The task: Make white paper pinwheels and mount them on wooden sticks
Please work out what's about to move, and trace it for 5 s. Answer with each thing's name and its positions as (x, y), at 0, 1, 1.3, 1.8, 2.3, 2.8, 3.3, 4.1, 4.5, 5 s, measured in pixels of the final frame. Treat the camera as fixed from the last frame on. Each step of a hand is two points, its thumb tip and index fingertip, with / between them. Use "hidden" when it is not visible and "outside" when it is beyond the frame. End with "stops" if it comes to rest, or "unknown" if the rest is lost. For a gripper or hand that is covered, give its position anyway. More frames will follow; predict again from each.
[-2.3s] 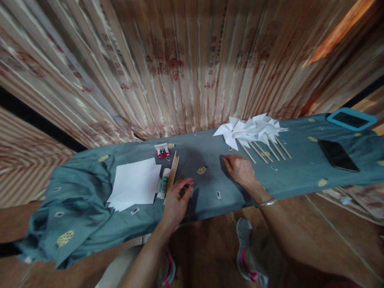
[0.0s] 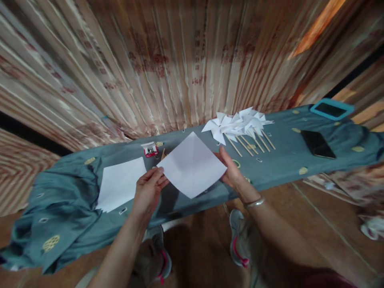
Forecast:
white square paper sheet: (192, 166) (192, 169) (195, 175) (187, 169) (184, 170) (183, 172) stops
left hand: (166, 169)/(161, 169) (188, 177)/(184, 171) (188, 179)/(178, 166) (191, 191)/(192, 182) (181, 188)/(185, 173) (195, 206)/(196, 187) (196, 207)/(196, 186) (194, 206)/(195, 186) (192, 205)/(197, 189) (174, 209)/(178, 207)
right hand: (220, 146)/(201, 158) (207, 157)/(204, 155) (208, 173)/(204, 156) (205, 174)/(200, 172) (195, 167)/(191, 162) (194, 168)/(190, 167) (193, 168)/(189, 167) (214, 161)/(212, 147) (202, 178)/(193, 176) (216, 169)/(208, 165)

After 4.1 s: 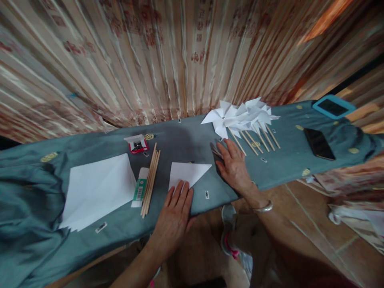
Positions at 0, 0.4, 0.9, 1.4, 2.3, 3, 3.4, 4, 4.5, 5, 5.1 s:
white square paper sheet: (185, 175) (184, 176) (184, 179) (184, 179) (187, 178) (188, 180) (189, 180) (188, 184) (201, 191) (212, 187) (212, 185)
left hand: (192, 214)/(194, 191) (189, 213)/(196, 195) (171, 227)/(174, 220) (175, 206)/(171, 183) (182, 204)/(186, 191) (177, 192)/(172, 172) (179, 189)/(174, 170) (178, 183)/(173, 165) (203, 200)/(191, 169) (194, 206)/(201, 190) (188, 204)/(200, 187)
right hand: (217, 161)/(216, 144) (203, 183)/(192, 179) (218, 170)/(209, 165) (183, 209)/(181, 188) (208, 175)/(205, 164) (187, 212)/(182, 192) (186, 220)/(180, 198) (195, 202)/(199, 170) (204, 191)/(202, 164) (235, 182)/(224, 181) (235, 180)/(226, 178)

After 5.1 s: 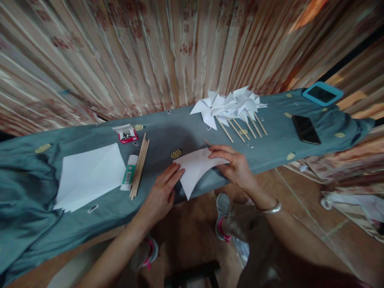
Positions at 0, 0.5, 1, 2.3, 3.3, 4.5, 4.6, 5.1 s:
white square paper sheet: (195, 168) (176, 170) (177, 172) (173, 163) stops
left hand: (173, 186)/(185, 171) (156, 176)/(167, 169) (164, 186)/(174, 181) (161, 172)/(160, 158) (159, 167)/(159, 157) unknown
right hand: (217, 163)/(207, 160) (198, 171)/(192, 157) (192, 184)/(188, 181) (184, 157)/(183, 162) (183, 156)/(184, 153) stops

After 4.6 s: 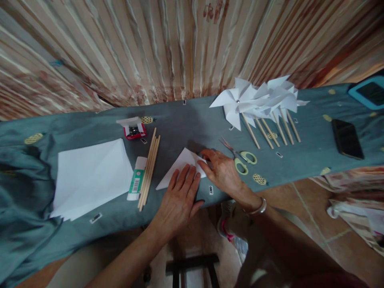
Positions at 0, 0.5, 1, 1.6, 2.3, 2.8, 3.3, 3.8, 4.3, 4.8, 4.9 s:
white square paper sheet: (185, 166) (185, 166) (185, 165) (186, 166) (190, 168) (188, 170) (190, 171) (189, 170) (189, 172) (191, 176) (191, 176)
left hand: (203, 201)/(200, 176) (203, 200)/(200, 175) (203, 201)/(200, 176) (203, 200)/(200, 176) (201, 201)/(197, 176) (188, 208)/(182, 181) (187, 207)/(181, 183) (199, 209)/(198, 182) (173, 215)/(172, 191) (169, 217)/(170, 194) (171, 203)/(166, 176)
right hand: (200, 160)/(200, 155) (200, 160)/(200, 156) (200, 160)/(200, 157) (207, 161)/(209, 157) (207, 186)/(197, 181) (190, 197)/(181, 187) (223, 185)/(214, 176) (202, 192)/(195, 183) (221, 185)/(213, 179) (229, 169)/(221, 161) (223, 166)/(219, 156)

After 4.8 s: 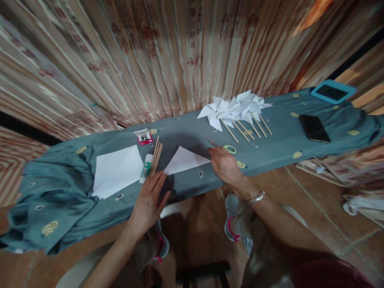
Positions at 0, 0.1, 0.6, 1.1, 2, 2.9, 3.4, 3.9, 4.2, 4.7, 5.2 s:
white square paper sheet: (183, 161) (183, 161) (182, 161) (182, 149) (194, 153) (169, 131) (151, 128) (139, 128) (146, 128) (154, 128) (155, 129)
green-handled scissors: (224, 148) (224, 148) (224, 148) (224, 148) hidden (214, 148) (195, 159) (187, 169) (181, 172) (182, 168) (183, 169)
left hand: (169, 191)/(169, 173) (170, 179)/(165, 159) (178, 175)/(171, 155) (157, 152)/(162, 150) (174, 155)/(173, 153) (154, 136)/(155, 134) (135, 137)/(137, 133) (123, 134)/(127, 135) (131, 134)/(134, 137) (140, 134)/(142, 137) (141, 134)/(144, 136)
right hand: (212, 156)/(207, 153) (207, 155)/(204, 149) (198, 163)/(194, 158) (204, 155)/(200, 157) (211, 150)/(207, 146) (217, 151)/(215, 146) (192, 158)/(190, 161) (184, 169)/(180, 169) (178, 179)/(172, 174) (180, 175)/(174, 170) (181, 176)/(175, 170)

